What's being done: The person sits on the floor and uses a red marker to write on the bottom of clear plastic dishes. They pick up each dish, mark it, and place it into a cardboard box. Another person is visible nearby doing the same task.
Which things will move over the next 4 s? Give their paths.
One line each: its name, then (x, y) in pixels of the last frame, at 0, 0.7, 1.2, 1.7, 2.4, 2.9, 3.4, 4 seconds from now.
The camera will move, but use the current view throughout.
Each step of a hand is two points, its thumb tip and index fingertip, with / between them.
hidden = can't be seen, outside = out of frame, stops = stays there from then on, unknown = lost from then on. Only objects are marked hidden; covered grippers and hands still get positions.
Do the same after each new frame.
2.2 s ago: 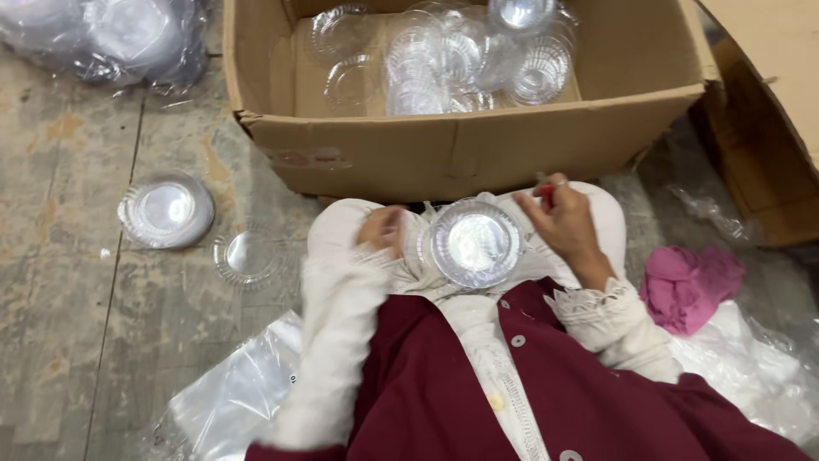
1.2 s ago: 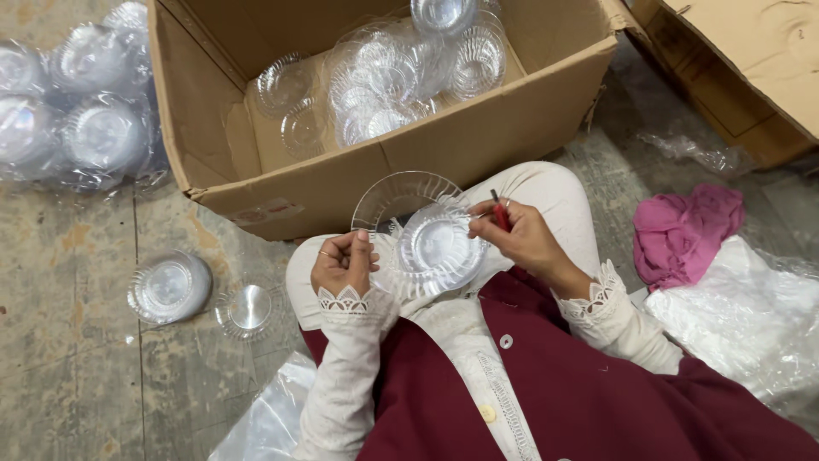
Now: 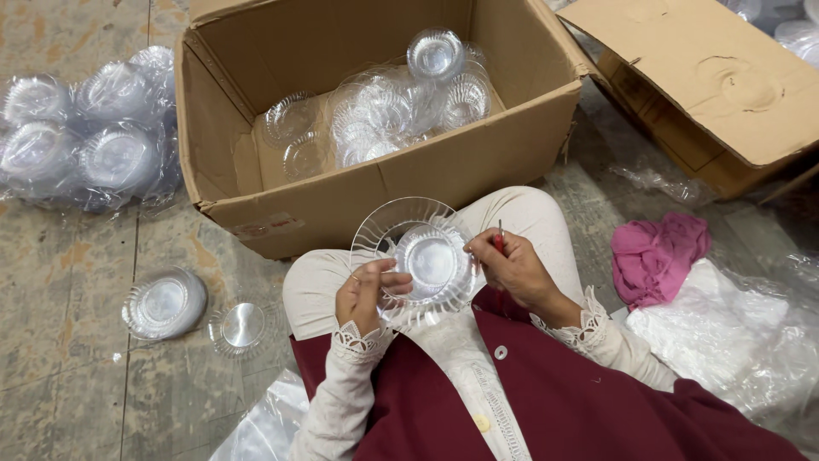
red marker-like tool: (498, 241) (482, 262) (470, 260) (462, 258) (458, 256) (456, 259) (446, 263) (471, 207)
clear plastic dish: (412, 255) (409, 288) (394, 281) (382, 266) (378, 256) (377, 245) (373, 229) (414, 254)
left hand: (366, 264)/(393, 265) (363, 276)/(382, 280) (350, 275)/(369, 274) (342, 268)/(359, 265) (342, 267)/(358, 261) (350, 270)/(361, 256) (363, 267)/(367, 247) (375, 262)/(389, 248)
right hand: (480, 244)/(472, 248) (487, 320)/(489, 267) (470, 316)/(481, 269) (452, 306)/(456, 256) (442, 299)/(459, 261) (435, 296)/(457, 260) (423, 284)/(443, 265) (453, 224)/(449, 222)

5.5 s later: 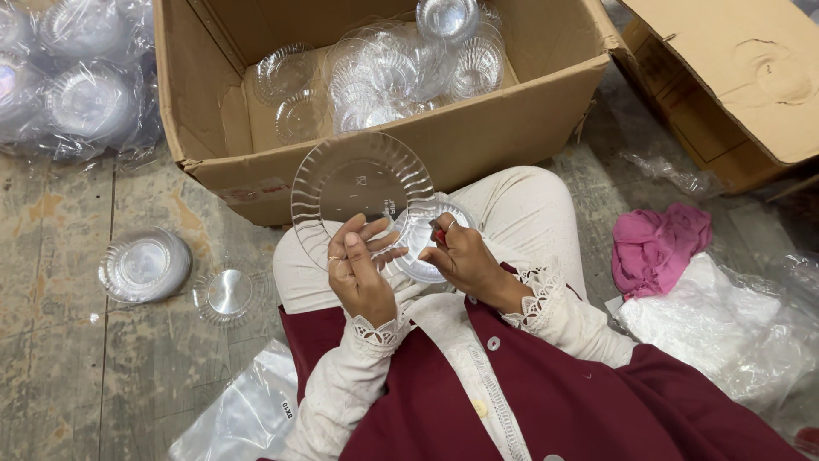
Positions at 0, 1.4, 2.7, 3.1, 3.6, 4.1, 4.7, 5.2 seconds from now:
red marker-like tool: (439, 234) (426, 253) (522, 208) (490, 199) (580, 145) (596, 108) (553, 153) (483, 212)
clear plastic dish: (362, 202) (373, 194) (228, 292) stops
clear plastic dish: hidden hidden (399, 229) (426, 234) (301, 189) (327, 170) (347, 179) (384, 243)
clear plastic dish: hidden hidden (398, 225) (416, 209) (508, 150) (533, 115) (477, 145) (385, 220)
left hand: (353, 239)/(363, 219) (329, 234)/(329, 216) (354, 221)/(356, 223) (374, 237)/(373, 234) (282, 232)/(273, 231) (301, 198)/(294, 198) (308, 219)/(303, 217) (335, 227)/(328, 235)
right hand: (413, 259)/(429, 237) (413, 268)/(427, 259) (495, 210)/(505, 216) (467, 197)/(467, 204) (560, 135)/(566, 138) (579, 96)/(588, 102) (530, 129)/(537, 133) (460, 192)/(452, 195)

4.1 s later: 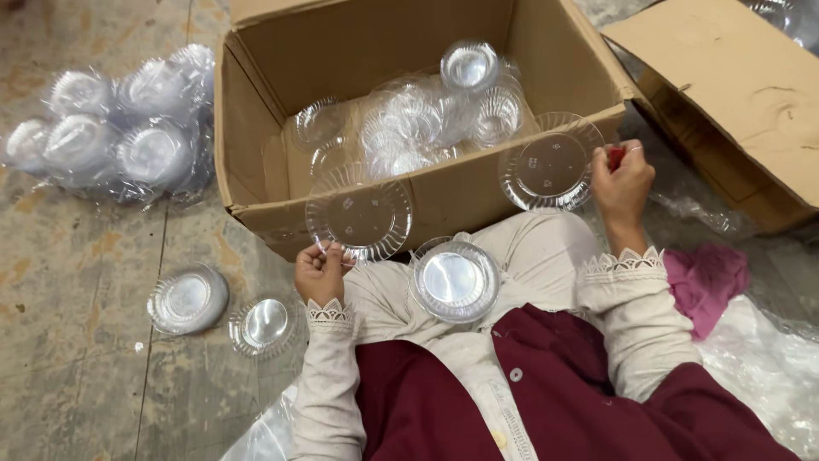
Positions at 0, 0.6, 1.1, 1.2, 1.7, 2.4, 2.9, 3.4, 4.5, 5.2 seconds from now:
red marker-like tool: (614, 156) (573, 200) (506, 255) (497, 258) (592, 211) (503, 239) (485, 261) (460, 260) (452, 274) (455, 269)
clear plastic dish: (358, 214) (378, 224) (413, 282) (423, 290) (339, 267) (257, 332) stops
clear plastic dish: (553, 163) (499, 192) (413, 262) (421, 267) (530, 194) (445, 228) (373, 280) (383, 281) (373, 269) (377, 260)
left hand: (334, 240)/(328, 240) (341, 261)/(337, 259) (366, 269)/(359, 276) (373, 271)/(365, 276) (278, 286)/(271, 274) (369, 300)/(343, 272) (350, 297)/(357, 280) (356, 298)/(362, 281) (353, 294)/(357, 274) (358, 294)/(360, 274)
right hand: (597, 145)/(606, 151) (551, 177)/(557, 180) (484, 236)/(476, 238) (473, 246)/(472, 246) (576, 183)/(585, 187) (485, 222)/(487, 227) (471, 270)/(471, 249) (454, 320)/(464, 263) (437, 309)/(454, 271) (429, 309)/(450, 259)

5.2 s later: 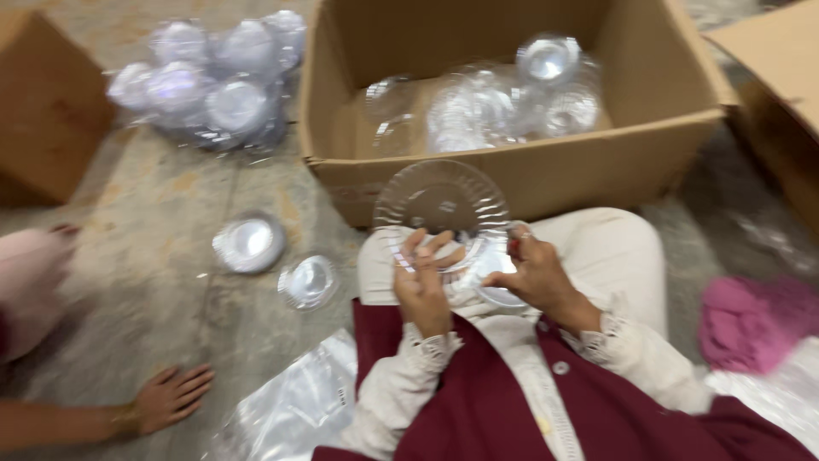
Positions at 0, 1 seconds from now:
left hand: (421, 250)/(424, 234) (443, 250)/(438, 230)

